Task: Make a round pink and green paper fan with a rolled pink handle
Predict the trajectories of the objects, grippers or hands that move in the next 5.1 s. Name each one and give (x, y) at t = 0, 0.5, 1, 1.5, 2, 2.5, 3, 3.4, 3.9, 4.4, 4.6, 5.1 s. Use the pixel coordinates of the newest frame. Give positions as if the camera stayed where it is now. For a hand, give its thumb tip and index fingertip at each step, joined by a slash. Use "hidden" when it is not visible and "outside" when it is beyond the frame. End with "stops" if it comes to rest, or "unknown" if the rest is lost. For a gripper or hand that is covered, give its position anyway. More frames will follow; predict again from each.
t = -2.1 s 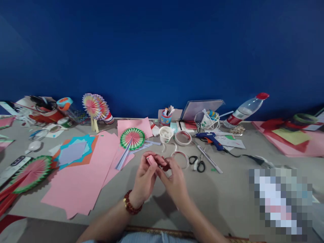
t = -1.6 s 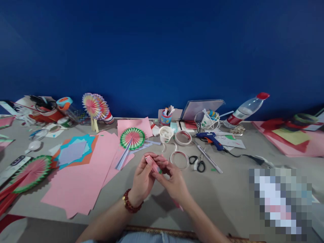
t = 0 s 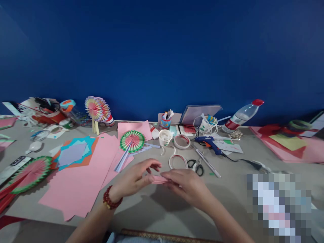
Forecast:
pink and green pleated paper fan: (160, 179) (162, 180) (165, 163) (162, 155) (161, 147) (163, 152) (165, 152) (163, 149) (162, 148) (162, 148) (161, 146) (160, 141)
left hand: (154, 178)/(163, 166) (157, 182)/(161, 169) (154, 164)/(160, 162) (149, 158)/(149, 149) (145, 153)/(143, 150) (149, 158)/(143, 143) (152, 157)/(163, 157) (152, 157)/(157, 156) (153, 156)/(155, 157) (154, 155)/(157, 155) (154, 153)/(157, 154) (156, 152)/(158, 154)
right hand: (166, 183)/(161, 179) (181, 172)/(166, 172) (183, 176)/(169, 150) (178, 158)/(175, 155) (176, 157)/(174, 155) (169, 163)/(167, 165) (167, 163)/(166, 166) (166, 160)/(163, 163) (164, 159)/(163, 164) (165, 159)/(164, 160) (169, 160)/(179, 138) (169, 154)/(163, 153)

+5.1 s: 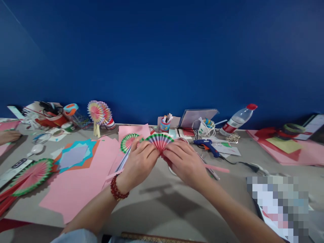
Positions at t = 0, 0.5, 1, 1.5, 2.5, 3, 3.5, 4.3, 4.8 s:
pink and green pleated paper fan: (160, 143) (160, 142) (161, 142) (161, 137) (156, 141) (157, 141) (155, 141) (156, 144) (154, 149)
left hand: (156, 153)/(158, 155) (158, 154)/(159, 155) (158, 153)/(160, 154) (158, 149)/(160, 149) (152, 150)/(154, 150) (152, 151)/(155, 150) (151, 153)/(154, 151) (153, 154)/(154, 153) (150, 158)/(152, 155)
right hand: (169, 155)/(162, 154) (167, 154)/(163, 154) (166, 152)/(163, 154) (165, 149)/(164, 150) (166, 152)/(164, 151) (169, 152)/(166, 152) (175, 151)/(177, 147) (164, 155)/(162, 153) (159, 157)/(160, 151)

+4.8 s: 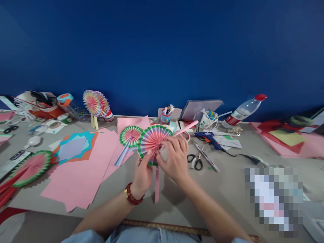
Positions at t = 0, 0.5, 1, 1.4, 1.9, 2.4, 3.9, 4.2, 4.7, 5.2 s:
pink and green pleated paper fan: (154, 142) (154, 146) (157, 148) (158, 148) (157, 152) (156, 153) (156, 153) (157, 152) (159, 144) (157, 140)
left hand: (150, 151)/(152, 147) (150, 153)/(151, 149) (145, 148)/(146, 142) (149, 147)/(147, 142) (144, 145)/(141, 149) (144, 144)/(145, 146) (147, 146)/(152, 144) (145, 142)/(147, 131) (139, 146)/(144, 144) (159, 154)/(160, 146)
right hand: (159, 150)/(160, 144) (160, 150)/(159, 149) (165, 151)/(161, 153) (166, 150)/(161, 152) (165, 152)/(161, 156) (165, 153)/(161, 158) (166, 153)/(161, 156) (167, 152)/(161, 155) (168, 144)/(167, 149) (164, 142)/(164, 146)

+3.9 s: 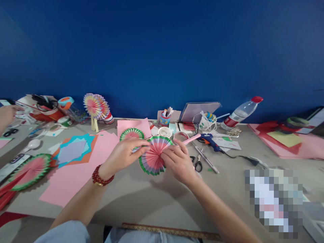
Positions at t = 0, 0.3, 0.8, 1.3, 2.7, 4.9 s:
pink and green pleated paper fan: (156, 155) (156, 154) (159, 146) (156, 141) (153, 141) (158, 150)
left hand: (147, 148)/(151, 145) (145, 144)/(147, 133) (139, 148)/(144, 146) (159, 156)/(159, 148) (155, 151)/(153, 143) unknown
right hand: (165, 154)/(161, 158) (166, 154)/(160, 157) (167, 146)/(166, 150) (164, 143)/(163, 147) (169, 148)/(169, 145) (168, 156)/(168, 146)

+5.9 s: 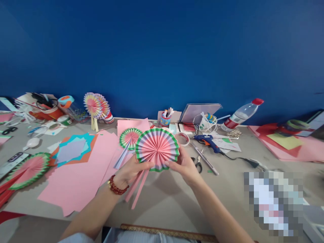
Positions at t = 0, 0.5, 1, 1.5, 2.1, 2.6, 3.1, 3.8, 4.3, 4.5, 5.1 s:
pink and green pleated paper fan: (157, 150) (156, 152) (153, 155) (155, 150) (162, 148) (163, 150) (166, 152) (164, 164) (163, 166) (162, 165) (160, 166)
left hand: (155, 164)/(157, 154) (154, 165)/(157, 154) (147, 167)/(152, 156) (153, 164)/(155, 154) (148, 153)/(150, 154) (151, 154)/(152, 153) (156, 149)/(157, 151) (156, 154)/(155, 156) (154, 154)/(151, 157) (151, 153)/(149, 156) (148, 152)/(146, 155)
right hand: (166, 161)/(169, 141) (173, 152)/(174, 152) (171, 154)/(175, 154) (169, 156)/(170, 149) (171, 156)/(173, 152) (192, 146)/(194, 132) (169, 143)/(162, 141) (174, 150)/(173, 152) (173, 153)/(171, 154) (174, 153)/(171, 153) (168, 151)/(168, 152)

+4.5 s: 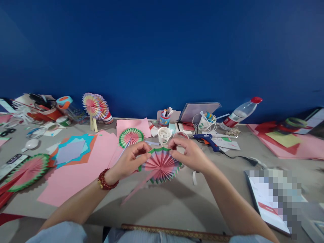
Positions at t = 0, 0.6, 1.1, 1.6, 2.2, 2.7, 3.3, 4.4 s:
pink and green pleated paper fan: (161, 165) (159, 166) (159, 165) (158, 159) (152, 144) (157, 148) (156, 159) (154, 170)
left hand: (151, 153)/(148, 156) (147, 152)/(145, 155) (145, 152)/(142, 154) (143, 150)/(140, 151) (146, 148)/(146, 147) (133, 143)/(138, 140) (156, 149)/(158, 144) (150, 158)/(145, 161)
right hand: (173, 152)/(170, 153) (167, 151)/(167, 152) (165, 153)/(165, 149) (167, 147)/(169, 148) (177, 145)/(171, 139) (175, 146)/(174, 146) (172, 152)/(168, 151) (172, 161)/(170, 162)

